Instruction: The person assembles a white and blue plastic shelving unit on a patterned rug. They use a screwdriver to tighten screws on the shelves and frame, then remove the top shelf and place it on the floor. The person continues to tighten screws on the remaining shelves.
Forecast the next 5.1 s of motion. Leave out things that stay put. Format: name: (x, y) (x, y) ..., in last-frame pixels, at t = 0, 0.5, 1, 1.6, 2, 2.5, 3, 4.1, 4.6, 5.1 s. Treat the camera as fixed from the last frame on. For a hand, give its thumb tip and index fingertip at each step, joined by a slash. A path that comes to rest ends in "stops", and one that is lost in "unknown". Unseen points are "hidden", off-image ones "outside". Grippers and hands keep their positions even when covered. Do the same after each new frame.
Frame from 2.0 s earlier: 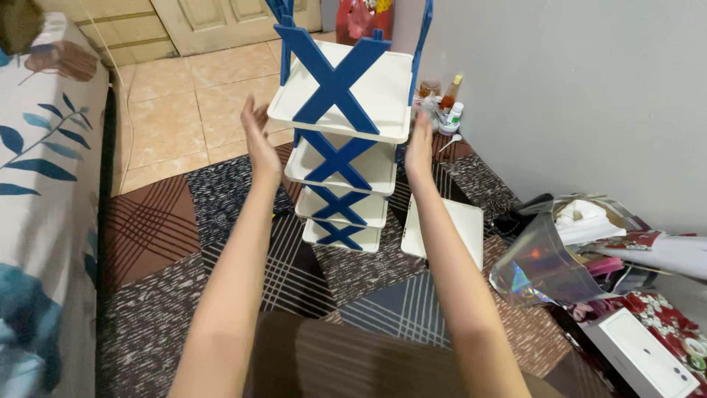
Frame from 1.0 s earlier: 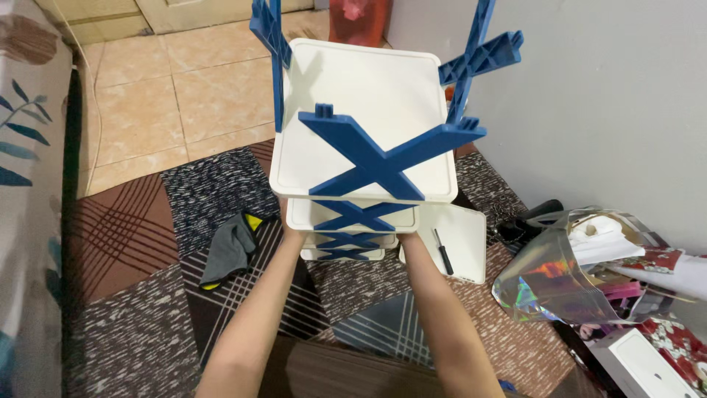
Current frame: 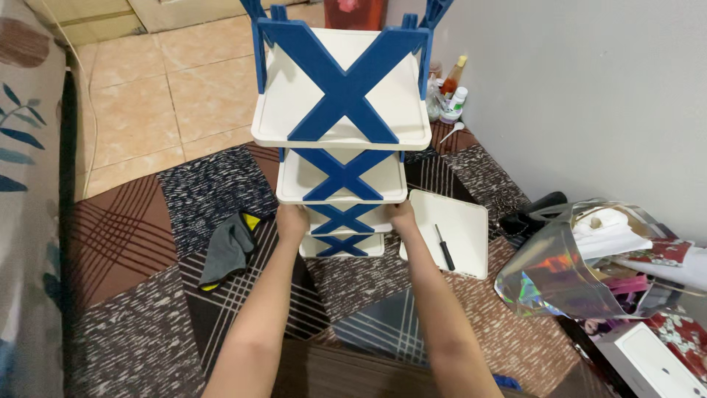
white and blue plastic shelving unit: (342, 146) (321, 149) (314, 147) (318, 142) (320, 143) (348, 128) (334, 131) (336, 136) (339, 139) (339, 147)
left hand: (298, 203)/(298, 199) (295, 211)/(294, 202) (293, 211)/(292, 202) (292, 196)/(290, 184) (290, 228)/(280, 218) (300, 199)/(280, 184) (353, 230)/(358, 202) (356, 230)/(360, 207) (359, 233)/(361, 211) (362, 237)/(363, 213)
right hand: (387, 198)/(384, 195) (379, 195)/(384, 190) (389, 189)/(383, 185) (381, 216)/(378, 204) (378, 220)/(374, 202) (366, 215)/(368, 206) (360, 220)/(357, 212) (363, 224)/(361, 213) (363, 227)/(361, 216) (401, 208)/(397, 204)

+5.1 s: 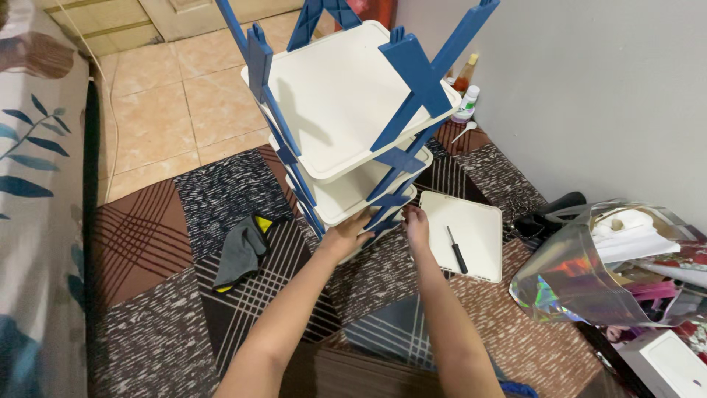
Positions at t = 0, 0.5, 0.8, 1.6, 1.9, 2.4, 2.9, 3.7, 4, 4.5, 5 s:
white and blue plastic shelving unit: (350, 146) (349, 149) (349, 142) (353, 146) (353, 148) (348, 143) (351, 145) (360, 137) (363, 138) (353, 135) (344, 139)
left hand: (373, 236)/(374, 212) (374, 227)/(372, 210) (372, 226)/(371, 209) (371, 230)/(372, 213) (372, 228)/(372, 213) (372, 227)/(372, 210) (371, 228)/(372, 213) (350, 231)/(369, 206) (344, 227)/(366, 209) (337, 234)/(347, 205) (255, 168)/(234, 144)
right hand: (413, 207)/(409, 204) (407, 202)/(405, 195) (406, 200)/(405, 196) (405, 204)/(401, 195) (405, 207)/(402, 198) (406, 210)/(405, 198) (405, 211)/(404, 198) (414, 200)/(402, 204) (410, 200)/(401, 205) (399, 214)/(386, 226) (460, 137)/(463, 129)

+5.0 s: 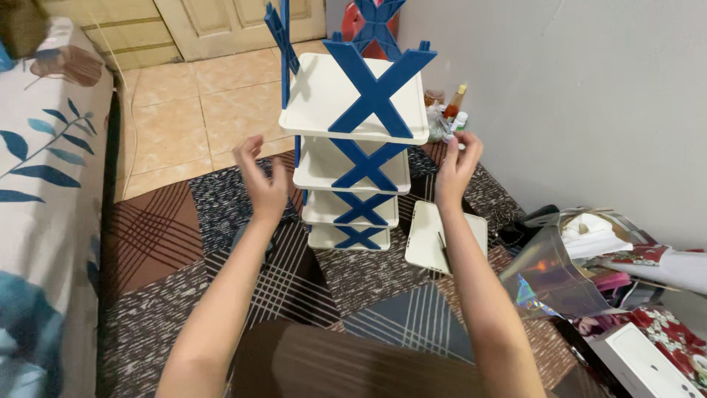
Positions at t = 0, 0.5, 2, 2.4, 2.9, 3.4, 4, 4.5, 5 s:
white and blue plastic shelving unit: (352, 142) (356, 143) (353, 144) (351, 141) (348, 138) (365, 144) (368, 139) (361, 137) (353, 146)
black-handled screwdriver: (444, 250) (444, 250) (444, 250) (444, 250) (444, 250) (455, 254) (450, 248) (479, 139) (403, 151)
left hand: (278, 163)/(263, 142) (373, 127)/(347, 118) (346, 157)/(338, 104) (354, 149)/(340, 99) (354, 148)/(336, 100) (360, 153)/(344, 102) (353, 154)/(331, 105) (360, 146)/(335, 99) (357, 151)/(341, 108)
right hand: (447, 144)/(449, 139) (388, 79)/(376, 85) (357, 100)/(357, 93) (362, 85)/(358, 94) (363, 84)/(357, 95) (452, 230)/(455, 229) (449, 256)/(457, 249) (475, 151)/(475, 147) (407, 153)/(410, 138)

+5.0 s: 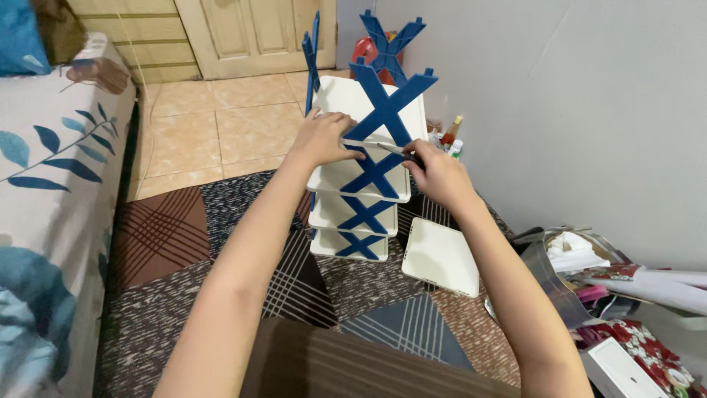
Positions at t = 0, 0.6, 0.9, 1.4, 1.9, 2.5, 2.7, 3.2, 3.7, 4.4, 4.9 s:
black-handled screwdriver: (404, 154) (394, 149) (393, 145) (388, 141) (389, 141) (381, 139) (382, 141) (384, 132) (385, 141) stops
left hand: (364, 162)/(353, 126) (357, 133)/(356, 125) (332, 126)/(322, 108) (325, 131)/(314, 105) (325, 126)/(312, 100) (352, 131)/(349, 122) stops
right hand: (407, 162)/(410, 150) (391, 156)/(385, 148) (394, 151)/(387, 145) (390, 151)/(385, 145) (388, 151)/(386, 146) (381, 148)/(379, 145) (382, 150)/(379, 143) (383, 142)/(380, 140) stops

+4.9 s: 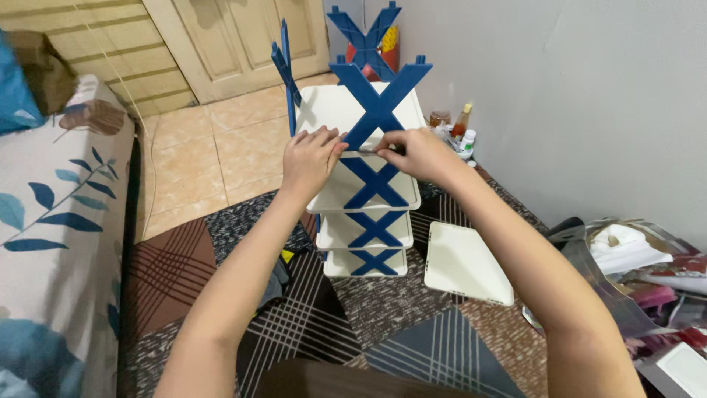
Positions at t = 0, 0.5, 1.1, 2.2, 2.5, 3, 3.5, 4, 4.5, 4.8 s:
black-handled screwdriver: (387, 153) (390, 160) (384, 150) (385, 151) (390, 162) (389, 162) (389, 163) (385, 169) (386, 158) (388, 166)
right hand: (382, 155)/(380, 152) (383, 163)/(381, 158) (384, 154)/(381, 150) (383, 156)/(383, 152) (381, 166)/(380, 158) (380, 168)/(380, 161) (383, 169)/(381, 163) (381, 174)/(379, 167) (380, 163)/(381, 157) (384, 172)/(383, 165)

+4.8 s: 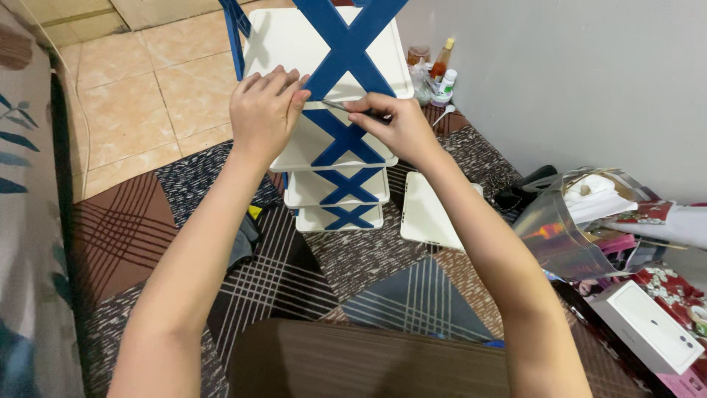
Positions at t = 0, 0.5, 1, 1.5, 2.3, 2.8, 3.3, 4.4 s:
black-handled screwdriver: (358, 112) (358, 113) (362, 101) (437, 105) (440, 103) (437, 101) (435, 94) (433, 96)
left hand: (309, 91)/(306, 79) (309, 92)/(305, 79) (302, 95)/(304, 81) (288, 109)/(282, 85) (350, 89)/(345, 80) (366, 56)/(376, 59) (364, 30)/(383, 59) (362, 26)/(381, 59)
right hand: (354, 119)/(352, 110) (350, 120)/(349, 111) (349, 109)/(352, 102) (426, 109)/(431, 95) (443, 110)/(436, 99) (441, 106)/(433, 96) (442, 101)/(433, 91) (429, 106)/(432, 96)

